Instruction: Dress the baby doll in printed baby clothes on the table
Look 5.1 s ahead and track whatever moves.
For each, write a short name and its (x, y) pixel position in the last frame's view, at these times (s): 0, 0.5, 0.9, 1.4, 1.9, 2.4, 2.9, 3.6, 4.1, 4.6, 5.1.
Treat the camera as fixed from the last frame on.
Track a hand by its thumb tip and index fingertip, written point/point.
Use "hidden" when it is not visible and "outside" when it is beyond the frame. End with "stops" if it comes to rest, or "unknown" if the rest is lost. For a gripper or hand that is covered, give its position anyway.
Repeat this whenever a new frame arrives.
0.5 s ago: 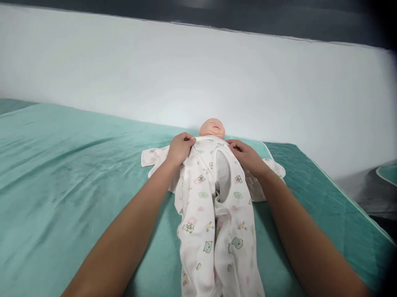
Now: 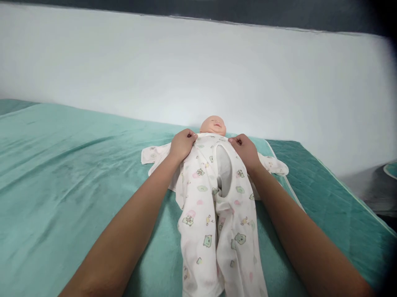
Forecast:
white printed baby pants: (216, 204) (215, 204) (213, 204) (215, 204) (214, 210) (213, 205) (214, 217) (215, 220) (217, 222) (214, 215) (218, 214)
left hand: (196, 135)/(195, 139) (198, 142)/(207, 139) (191, 153)/(198, 145) (178, 167)/(188, 157) (174, 165)/(182, 156) (172, 165)/(182, 158) (177, 167)/(187, 155) (172, 164)/(178, 158) (171, 170)/(181, 167) (176, 179)/(180, 183) (183, 195)/(192, 200)
right hand: (230, 139)/(232, 145) (233, 146)/(226, 141) (242, 164)/(235, 150) outside/(259, 275) outside outside/(212, 289) outside outside outside (250, 209)/(241, 202) (242, 193)/(235, 195)

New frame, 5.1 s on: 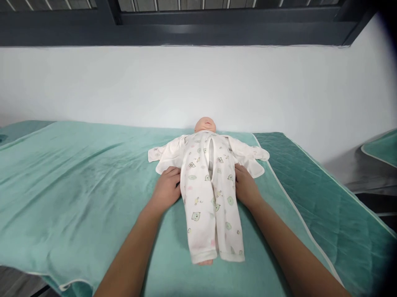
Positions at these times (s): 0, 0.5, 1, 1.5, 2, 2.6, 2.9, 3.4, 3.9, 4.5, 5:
white printed baby pants: (211, 191) (211, 190) (209, 191) (207, 191) (206, 191) (204, 198) stops
white printed baby shirt: (207, 153) (208, 153) (209, 152) (207, 152) (207, 153) (205, 157) (206, 158) (204, 159) (200, 158) (201, 160) (203, 161)
left hand: (183, 180)/(191, 183) (190, 186)/(197, 181) (189, 183)/(193, 177) (186, 183)/(183, 189) (186, 185)/(180, 192) (166, 175)/(173, 171) (161, 173)/(162, 167) (162, 169)/(160, 169) (164, 166)/(163, 167) (194, 160)/(198, 157) (198, 129)/(198, 134)
right hand: (229, 175)/(225, 178) (223, 175)/(218, 172) (224, 184)/(221, 186) (221, 188)/(214, 186) (226, 189)/(228, 195) (237, 177)/(234, 177) (244, 173)/(241, 171) (255, 175)/(262, 177) (220, 179)/(217, 179) (219, 147)/(218, 154) (206, 133)/(211, 137)

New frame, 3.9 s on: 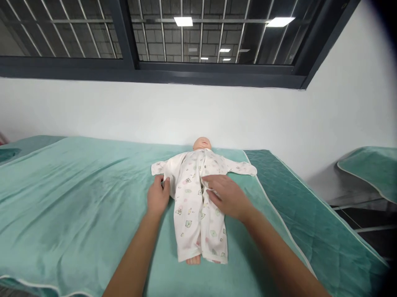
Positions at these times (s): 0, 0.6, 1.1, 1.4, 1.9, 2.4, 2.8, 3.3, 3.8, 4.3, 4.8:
left hand: (168, 179)/(167, 180) (195, 173)/(197, 171) (198, 148)/(198, 152) (201, 147)/(202, 148) (202, 149)/(204, 149) (202, 150)/(204, 149) (205, 149)/(204, 148) (200, 152)/(205, 149) stops
right hand: (215, 189)/(213, 190) (214, 163)/(213, 169) (204, 151)/(208, 154) (208, 152)/(209, 155) (209, 151)/(208, 153) (207, 150)/(205, 149) (206, 153)/(204, 151) (207, 153)/(206, 152) (211, 153)/(205, 153) stops

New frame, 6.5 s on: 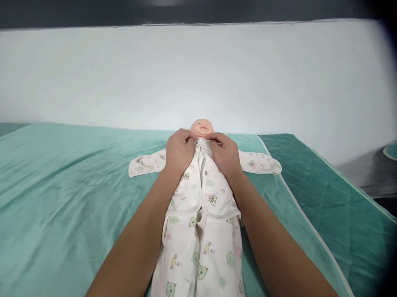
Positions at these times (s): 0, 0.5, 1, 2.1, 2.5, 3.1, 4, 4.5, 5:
left hand: (189, 140)/(198, 140) (187, 140)/(197, 142) (195, 154)/(197, 154) (204, 149)/(202, 151) (204, 151)/(202, 153) (205, 150)/(201, 152) (195, 155)/(201, 152) (194, 158)/(198, 156) (201, 179)/(198, 178)
right hand: (215, 143)/(205, 139) (211, 143)/(205, 141) (208, 155)/(207, 159) (209, 152)/(205, 152) (210, 151)/(205, 148) (203, 158)/(204, 154) (209, 156)/(207, 152) (200, 174)/(216, 177) (214, 174)/(218, 182)

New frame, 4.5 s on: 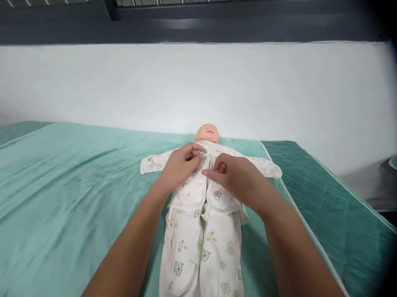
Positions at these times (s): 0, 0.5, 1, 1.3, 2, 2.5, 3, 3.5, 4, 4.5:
left hand: (202, 157)/(206, 156) (207, 175)/(205, 175) (208, 169)/(207, 168) (207, 169)/(206, 166) (208, 174)/(205, 176) (211, 169)/(209, 172) (212, 171)/(208, 171) (212, 173)/(207, 171) (208, 173)/(205, 169) (210, 178)/(206, 171)
right hand: (207, 171)/(220, 175) (219, 172)/(222, 179) (212, 163)/(214, 171) (210, 163)/(215, 174) (213, 164)/(215, 175) (215, 163)/(216, 176) (216, 162)/(213, 172) (215, 163)/(212, 173) (212, 166)/(210, 171) (211, 168)/(210, 167)

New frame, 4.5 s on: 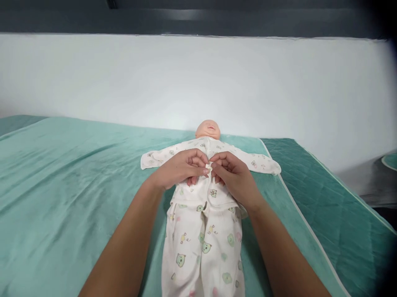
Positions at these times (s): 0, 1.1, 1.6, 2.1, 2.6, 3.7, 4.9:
left hand: (212, 172)/(208, 166) (176, 156)/(185, 147) (155, 161)/(147, 152) (150, 166)/(141, 157) (148, 166)/(142, 157) (147, 162)/(145, 148) (147, 154)/(145, 151)
right hand: (212, 163)/(211, 162) (235, 155)/(236, 146) (256, 171)/(258, 160) (271, 175)/(270, 168) (274, 175)/(269, 170) (289, 171)/(286, 168) (270, 174)/(274, 166)

